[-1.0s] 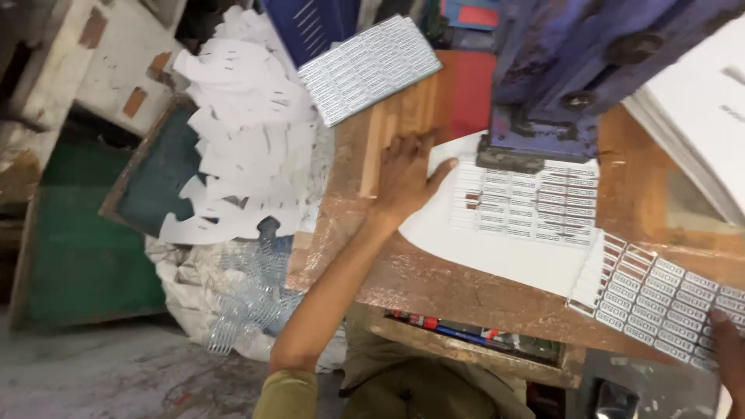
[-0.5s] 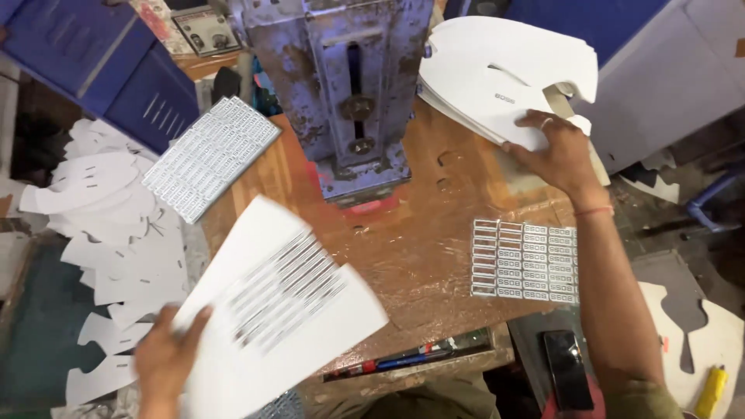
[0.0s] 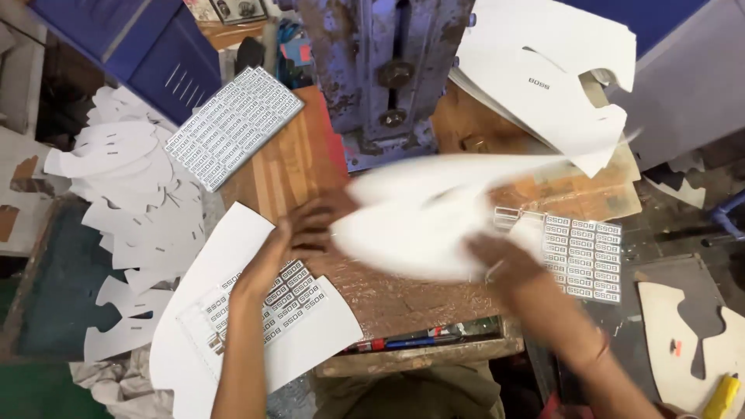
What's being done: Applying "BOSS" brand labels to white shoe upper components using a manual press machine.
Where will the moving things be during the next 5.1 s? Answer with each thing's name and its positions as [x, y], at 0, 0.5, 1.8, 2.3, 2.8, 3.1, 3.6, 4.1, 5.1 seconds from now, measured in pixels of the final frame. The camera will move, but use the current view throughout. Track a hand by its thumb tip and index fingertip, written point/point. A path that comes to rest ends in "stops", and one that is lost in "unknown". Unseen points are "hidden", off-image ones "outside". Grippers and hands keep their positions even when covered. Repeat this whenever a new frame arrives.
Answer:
white shoe upper piece: [247, 320] [247, 320] [247, 320] [247, 320] [247, 320] [247, 320] [247, 320] [256, 321] [389, 271]
white shoe upper piece: [442, 215] [405, 224] [396, 219] stops
BOSS label sheet: [258, 305] [258, 305] [258, 305] [258, 305] [258, 305] [258, 305] [258, 305] [248, 303] [384, 373]
BOSS label sheet: [563, 254] [563, 254] [410, 195] [405, 191] [407, 191] [409, 189] [411, 189] stops
left hand: [297, 226]/[312, 208] [375, 214]/[332, 171] [362, 237]/[345, 195] [365, 230]/[356, 196] [364, 232]/[357, 197] [365, 231]/[356, 196] [365, 230]/[357, 196] [215, 277]/[191, 263] [340, 245]/[321, 227]
right hand: [495, 280]/[487, 255] [423, 217]/[429, 177] [459, 187]/[459, 173] [457, 176]/[458, 162] [456, 176]/[458, 163] [458, 173]/[460, 160] [459, 174]/[461, 158] [490, 227]/[497, 205] [437, 336]/[417, 327]

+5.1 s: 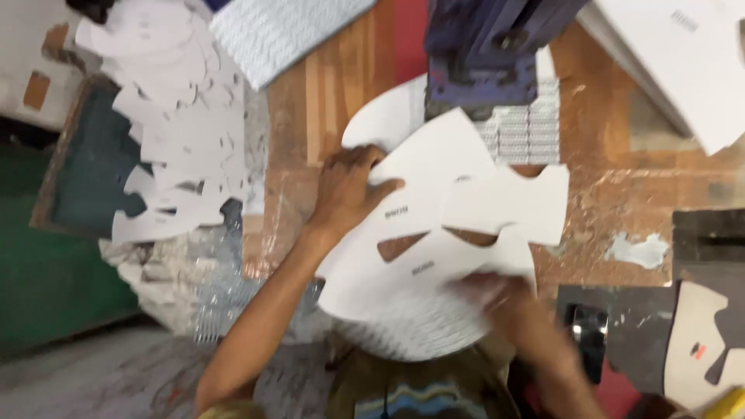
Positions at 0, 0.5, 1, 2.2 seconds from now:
white shoe upper piece: [433, 223] [125, 122] [149, 47] [149, 47]
white shoe upper piece: [402, 119] [402, 119] [463, 165] [290, 245]
white shoe upper piece: [689, 35] [689, 35] [689, 35] [477, 184]
BOSS label sheet: [419, 324] [546, 228] [617, 253] [617, 253]
BOSS label sheet: [506, 130] [506, 130] [485, 140] [286, 221]
left hand: [394, 187]/[376, 164] [208, 217]/[196, 192] [420, 110]/[401, 95] [435, 170]/[400, 111]
right hand: [483, 299]/[463, 286] [599, 219]/[608, 220] unknown

